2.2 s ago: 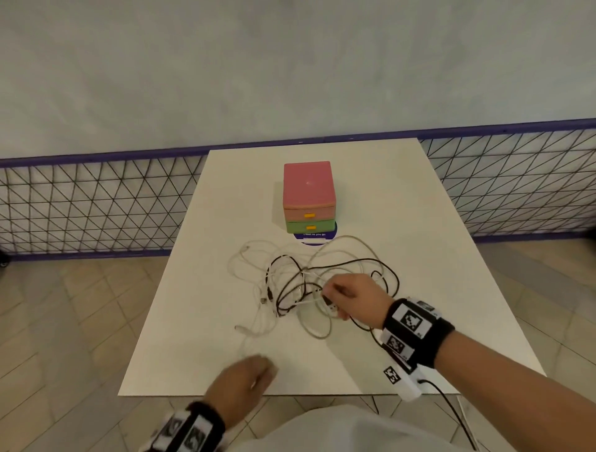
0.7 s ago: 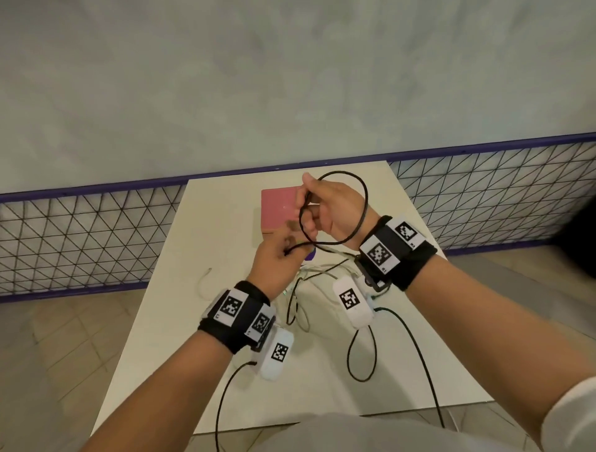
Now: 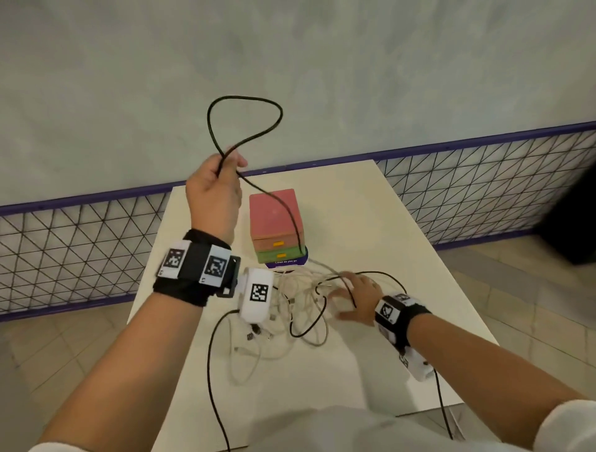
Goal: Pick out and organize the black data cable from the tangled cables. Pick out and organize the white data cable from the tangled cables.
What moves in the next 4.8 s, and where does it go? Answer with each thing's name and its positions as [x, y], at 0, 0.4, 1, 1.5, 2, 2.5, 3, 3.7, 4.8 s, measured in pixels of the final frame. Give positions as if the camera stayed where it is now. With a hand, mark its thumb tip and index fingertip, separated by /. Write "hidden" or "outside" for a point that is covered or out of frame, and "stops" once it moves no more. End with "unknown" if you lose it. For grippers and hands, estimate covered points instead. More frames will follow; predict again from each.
black data cable: [244, 158] [306, 190] [261, 175] [266, 254] [259, 230] [271, 234] [306, 258] [310, 249] [298, 232]
white data cable: [302, 283] [302, 283] [302, 283] [302, 283] [303, 282] [298, 229] [301, 231] [290, 193] [320, 202]
left hand: [231, 157]/[245, 166] [299, 187]/[304, 209] [250, 166]/[262, 186] [239, 245]/[249, 248] [256, 242]/[267, 247] [266, 247]/[277, 263] [244, 218]/[246, 239] [273, 209]/[279, 232] [309, 250]/[309, 254]
right hand: [333, 321]/[332, 294] [292, 232]/[290, 230] [305, 197]/[294, 214] [328, 319]/[333, 326] [305, 317]/[307, 322] [320, 228]/[312, 228] [328, 291]/[328, 307] [294, 297]/[289, 295] [325, 158]/[327, 187]

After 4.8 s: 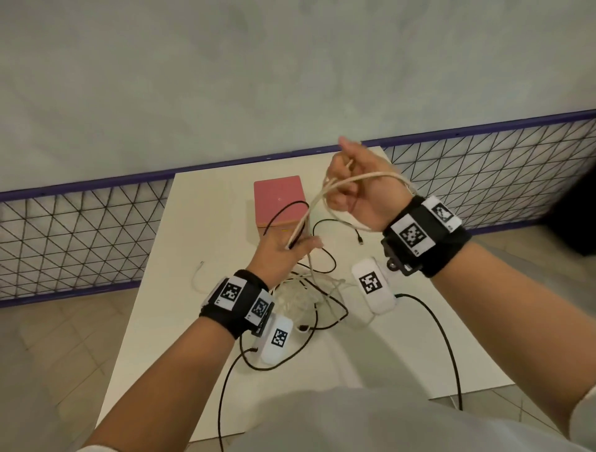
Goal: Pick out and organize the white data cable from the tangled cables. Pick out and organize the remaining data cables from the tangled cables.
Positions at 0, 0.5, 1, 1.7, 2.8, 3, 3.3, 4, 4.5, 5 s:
black data cable: [305, 219] [318, 237] [311, 205] [304, 209] [304, 215] [308, 225] [304, 221] [293, 216] [283, 220] [256, 213]
white data cable: [331, 188] [317, 175] [316, 181] [334, 206] [331, 219] [332, 211] [329, 190] [307, 220] [297, 216] [295, 218]
bunch of black and white data cables: [305, 308] [305, 308] [305, 308] [305, 308] [305, 308] [305, 308] [305, 308] [296, 312] [292, 299] [288, 308]
left hand: [318, 238]/[317, 243] [283, 183]/[293, 195] [287, 184]/[293, 210] [276, 231]/[286, 237] [259, 217]/[262, 236] [256, 229]/[257, 246] [247, 210]/[247, 230] [252, 228]/[251, 247] [250, 226]/[250, 243] [260, 231]/[260, 250]
right hand: [337, 141]/[339, 172] [294, 307]/[310, 331] [324, 168]/[320, 155] [342, 270]/[339, 265] [361, 276]/[368, 296] [367, 179]/[383, 217] [385, 112]/[383, 124] [333, 288]/[336, 295] [353, 260]/[350, 237] [311, 282]/[315, 274]

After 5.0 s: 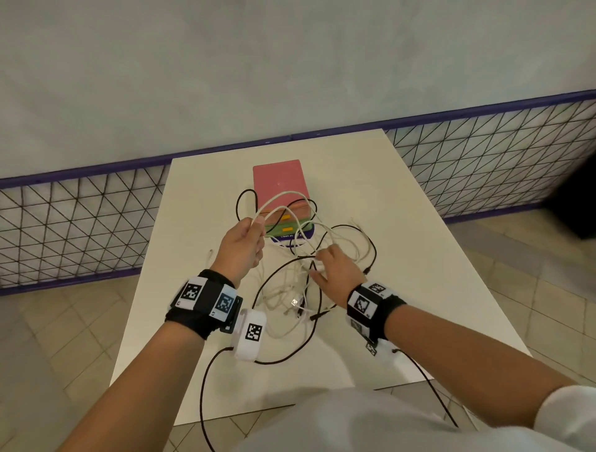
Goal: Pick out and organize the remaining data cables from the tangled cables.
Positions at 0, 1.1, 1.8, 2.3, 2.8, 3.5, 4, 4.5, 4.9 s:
black data cable: [256, 198] [266, 189] [266, 193] [279, 197] [280, 227] [280, 225] [283, 181] [264, 242] [268, 257]
white data cable: [296, 203] [301, 193] [300, 198] [306, 205] [289, 198] [282, 206] [297, 197] [275, 190] [287, 196]
bunch of black and white data cables: [291, 294] [305, 300] [321, 302] [327, 303] [318, 276] [324, 266] [325, 267] [318, 266] [314, 259]
left hand: [260, 217]/[261, 236] [276, 210]/[283, 226] [275, 215]/[284, 226] [288, 219]/[288, 239] [250, 194]/[245, 218] [250, 216]/[246, 229] [291, 205]/[296, 229] [236, 152]/[236, 179] [263, 189]/[261, 209]
right hand: [313, 267]/[316, 259] [309, 255]/[293, 241] [312, 242]/[310, 248] [326, 212]/[319, 208] [363, 276]/[375, 288] [358, 258]/[364, 259] [313, 220]/[304, 204] [358, 225]/[360, 228] [333, 281]/[334, 272]

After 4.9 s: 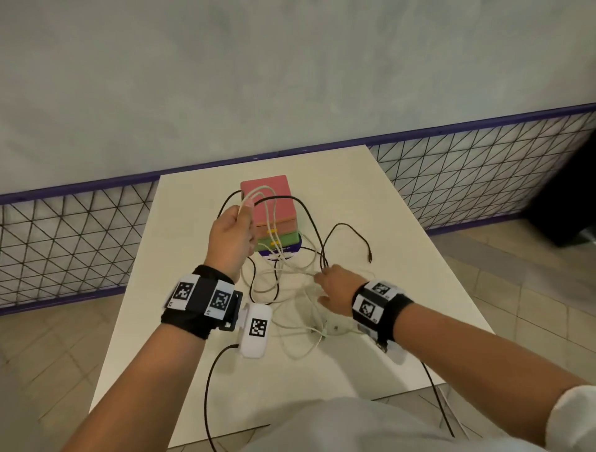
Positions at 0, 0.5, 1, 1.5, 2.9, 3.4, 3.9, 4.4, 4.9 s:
black data cable: [253, 270] [219, 219] [230, 225] [228, 235] [251, 280] [251, 280] [255, 280] [234, 235] [257, 282]
white data cable: [272, 210] [270, 209] [276, 221] [276, 227] [260, 225] [256, 227] [260, 225] [276, 227] [258, 223]
bunch of black and white data cables: [298, 270] [290, 280] [289, 273] [286, 283] [298, 258] [288, 258] [290, 257] [294, 262] [286, 263]
left hand: [248, 204]/[246, 223] [251, 219]/[253, 239] [264, 230]/[278, 240] [266, 243]/[276, 255] [238, 228]/[245, 239] [235, 231]/[241, 244] [242, 228]/[247, 240] [274, 246]/[278, 261] [235, 223]/[236, 241]
right hand: [320, 293]/[320, 284] [289, 260]/[283, 268] [309, 205]/[294, 209] [314, 203]/[299, 206] [369, 139]/[359, 171] [350, 252]/[362, 208] [332, 305]/[306, 284] [303, 231]/[297, 245] [350, 292]/[372, 294]

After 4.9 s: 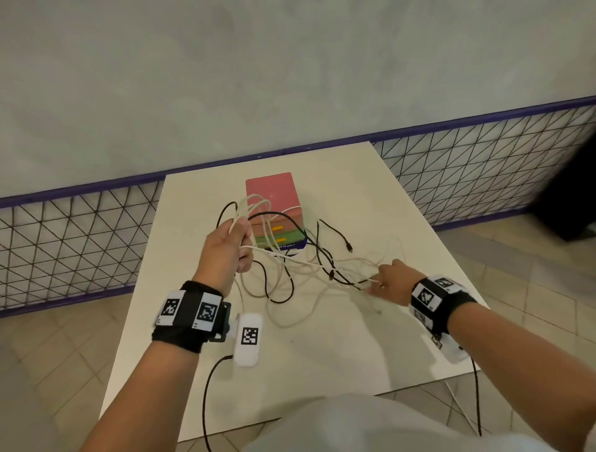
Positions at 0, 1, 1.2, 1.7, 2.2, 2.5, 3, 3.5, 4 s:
white data cable: [265, 219] [245, 219] [251, 216] [257, 221] [266, 227] [267, 228] hidden hidden hidden
bunch of black and white data cables: [293, 259] [295, 262] [297, 263] [303, 266] [307, 268] [307, 268] [302, 272] [299, 272] [301, 253]
left hand: [243, 219]/[244, 236] [215, 217]/[220, 230] [220, 217]/[225, 232] [233, 222]/[239, 237] [248, 230]/[253, 247] [256, 236]/[260, 254] [276, 241]/[281, 256] [288, 242]/[279, 266] [227, 209]/[231, 235]
right hand: [357, 287]/[379, 289] [410, 227]/[399, 228] [360, 296]/[366, 298] [398, 299]/[391, 287] [391, 307]/[396, 300] [376, 262]/[374, 257] [309, 261]/[296, 258] [285, 259]/[312, 249] [384, 282]/[375, 280]

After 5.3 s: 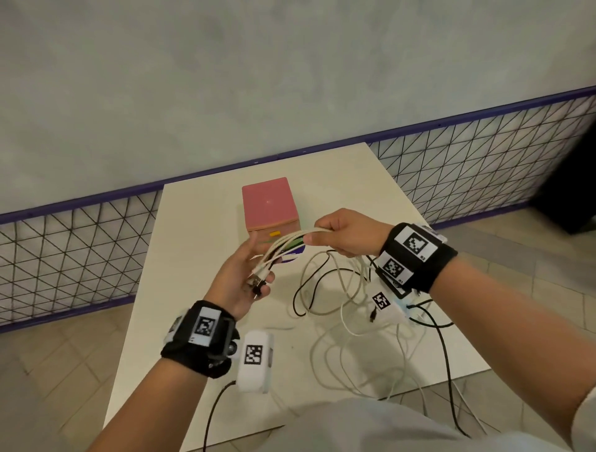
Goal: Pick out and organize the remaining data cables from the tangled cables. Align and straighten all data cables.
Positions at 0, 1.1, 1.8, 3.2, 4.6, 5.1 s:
bunch of black and white data cables: [312, 256] [302, 238] [281, 245] [284, 248] [278, 251] [268, 239]
left hand: [258, 231]/[277, 247] [234, 199]/[210, 230] [201, 174]/[194, 201] [193, 180]/[187, 208] [182, 191]/[181, 214] [156, 186]/[158, 208]
right hand: [303, 236]/[326, 252] [344, 253]/[355, 258] [353, 268]/[353, 256] [373, 233]/[366, 223] [395, 220]/[401, 249] [394, 231]/[402, 242]

